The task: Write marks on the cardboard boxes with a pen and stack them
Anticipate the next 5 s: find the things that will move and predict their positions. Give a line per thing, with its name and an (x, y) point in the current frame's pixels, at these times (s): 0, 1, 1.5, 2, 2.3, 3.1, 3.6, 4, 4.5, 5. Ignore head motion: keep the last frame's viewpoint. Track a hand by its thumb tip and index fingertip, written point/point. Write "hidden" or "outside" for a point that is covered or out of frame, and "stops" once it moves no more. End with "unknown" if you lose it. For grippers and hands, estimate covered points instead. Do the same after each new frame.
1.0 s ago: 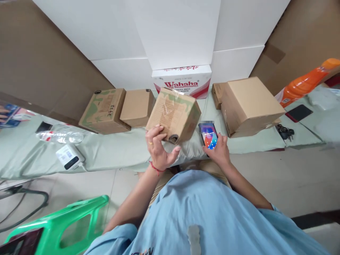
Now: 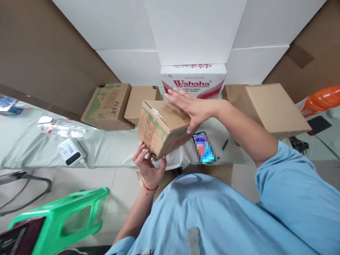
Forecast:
long taped cardboard box with green print: (166, 127) (219, 39) (254, 72) stops
small plain cardboard box: (141, 101) (141, 101) (141, 101) (141, 101) (144, 106) (146, 111) (162, 133) (170, 135) (176, 133) (185, 139)
left hand: (165, 156)/(148, 151) (161, 163)/(151, 156) (155, 163)/(144, 158) (126, 119)/(119, 116) (140, 114)/(129, 108) (132, 117)/(131, 119) (152, 157)/(159, 153) (163, 153)/(156, 142) (174, 167)/(149, 140) (150, 163)/(163, 145)
right hand: (186, 134)/(163, 96) (226, 79)/(225, 55) (254, 46)/(263, 62) (196, 143)/(185, 138) (170, 116)/(171, 111) (164, 112)/(165, 115) (183, 139)/(184, 141) (191, 147)/(190, 147) (192, 154)/(191, 146) (199, 151)/(198, 141)

